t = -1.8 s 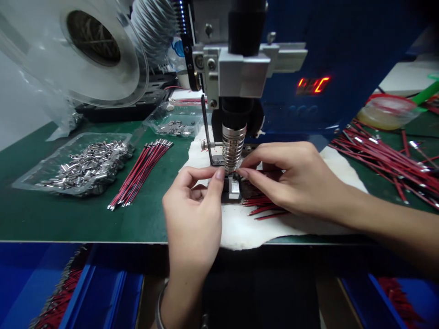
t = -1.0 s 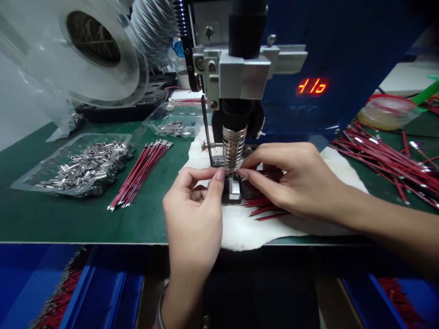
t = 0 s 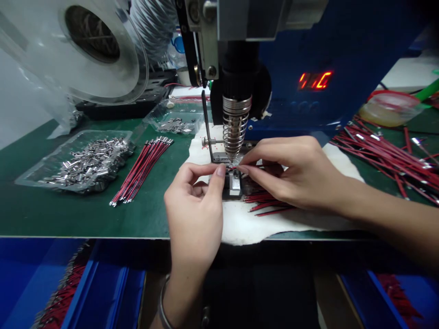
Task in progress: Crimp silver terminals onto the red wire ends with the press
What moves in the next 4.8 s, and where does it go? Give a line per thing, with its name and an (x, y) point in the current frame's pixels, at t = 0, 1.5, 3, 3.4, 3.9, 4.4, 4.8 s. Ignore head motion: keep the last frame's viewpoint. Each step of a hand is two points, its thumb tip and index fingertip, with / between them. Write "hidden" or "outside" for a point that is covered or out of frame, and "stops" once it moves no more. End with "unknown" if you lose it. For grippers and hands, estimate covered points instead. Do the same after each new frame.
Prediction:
red and black wire: (247, 167) (253, 167) (253, 168) (253, 168) (255, 169) stops

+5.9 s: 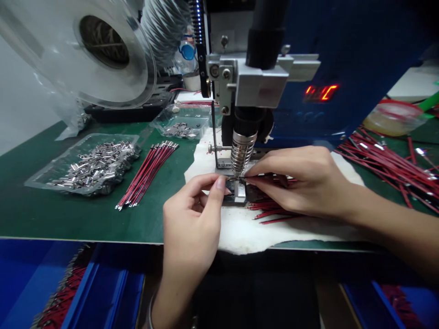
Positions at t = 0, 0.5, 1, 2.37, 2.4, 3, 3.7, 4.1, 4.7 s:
red and black wire: (262, 175) (262, 176) (263, 176) (265, 201) (265, 201) (267, 206) (266, 194) (278, 188) (278, 184)
silver terminal: (230, 179) (230, 179) (231, 178) (240, 206) (240, 207) (241, 211) (235, 198) (232, 187) (236, 179)
left hand: (225, 182)/(225, 183) (226, 181)/(226, 183) (225, 180)/(225, 183) (213, 172)/(222, 206) (212, 172)/(222, 206) (218, 176)/(217, 215) (216, 177)/(214, 216) (215, 178)/(216, 214) (213, 181)/(212, 219)
right hand: (255, 181)/(246, 181) (255, 182)/(245, 180) (255, 182)/(245, 181) (263, 206)/(262, 209) (264, 207)/(262, 209) (266, 210)/(262, 211) (262, 196)/(257, 200) (259, 185)/(253, 190) (260, 179)/(256, 185)

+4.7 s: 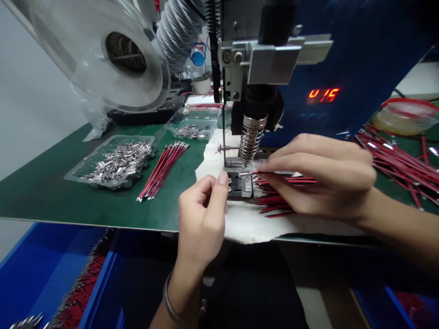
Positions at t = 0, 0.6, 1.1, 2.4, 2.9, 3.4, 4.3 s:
red and black wire: (281, 177) (280, 181) (280, 183) (289, 212) (264, 247) (271, 270) (272, 277)
silver terminal: (244, 174) (244, 181) (243, 182) (260, 202) (256, 196) (260, 199) (262, 199)
left hand: (223, 175)/(222, 209) (224, 174)/(218, 212) (226, 175)/(216, 213) (224, 201)/(236, 230) (274, 265)/(284, 284) (276, 270)/(290, 293) (275, 261)/(289, 297)
right hand: (265, 173)/(261, 178) (270, 180)/(262, 181) (270, 181)/(262, 182) (286, 223)/(284, 216) (263, 243)/(259, 231) (264, 230)/(260, 232) (265, 228)/(264, 233)

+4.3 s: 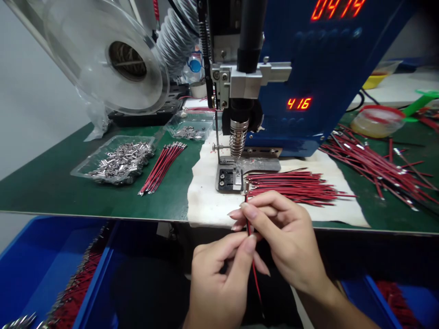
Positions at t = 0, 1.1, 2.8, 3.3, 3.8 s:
red and black wire: (252, 247) (249, 232) hidden hidden hidden
left hand: (256, 237)/(267, 265) (252, 239)/(260, 245) (205, 184)/(193, 203) (203, 182)/(194, 200) (153, 157)/(150, 156)

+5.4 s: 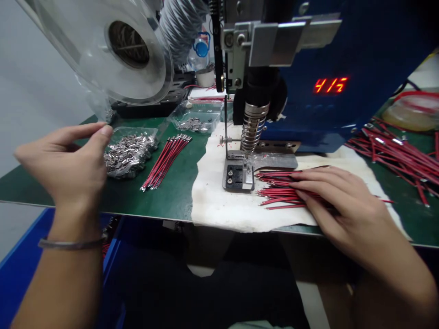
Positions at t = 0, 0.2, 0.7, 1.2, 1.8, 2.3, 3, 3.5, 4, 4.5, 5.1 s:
silver terminal: (110, 126) (180, 159) (208, 174) (211, 175) (212, 170) (221, 147) (228, 158) (228, 154) (235, 158) (241, 161) (241, 160)
red and black wire: hidden hidden (289, 172) (282, 176) (272, 164) (265, 166) (262, 167) (263, 168) (265, 166) (265, 167) (271, 168)
left hand: (112, 130)/(104, 123) (180, 163)/(176, 156) (208, 178)/(207, 179) (212, 179)/(209, 178) (211, 175)/(208, 172) (223, 148)/(220, 145) (228, 157)/(222, 157) (229, 151)/(227, 152) unknown
right hand: (301, 197)/(293, 189) (302, 196)/(295, 190) (308, 200)/(297, 192) (304, 185)/(280, 186) (272, 168)/(266, 169) (271, 172)/(258, 168) (267, 171)/(255, 169) (270, 170)/(254, 170) (266, 169)/(255, 169) stops

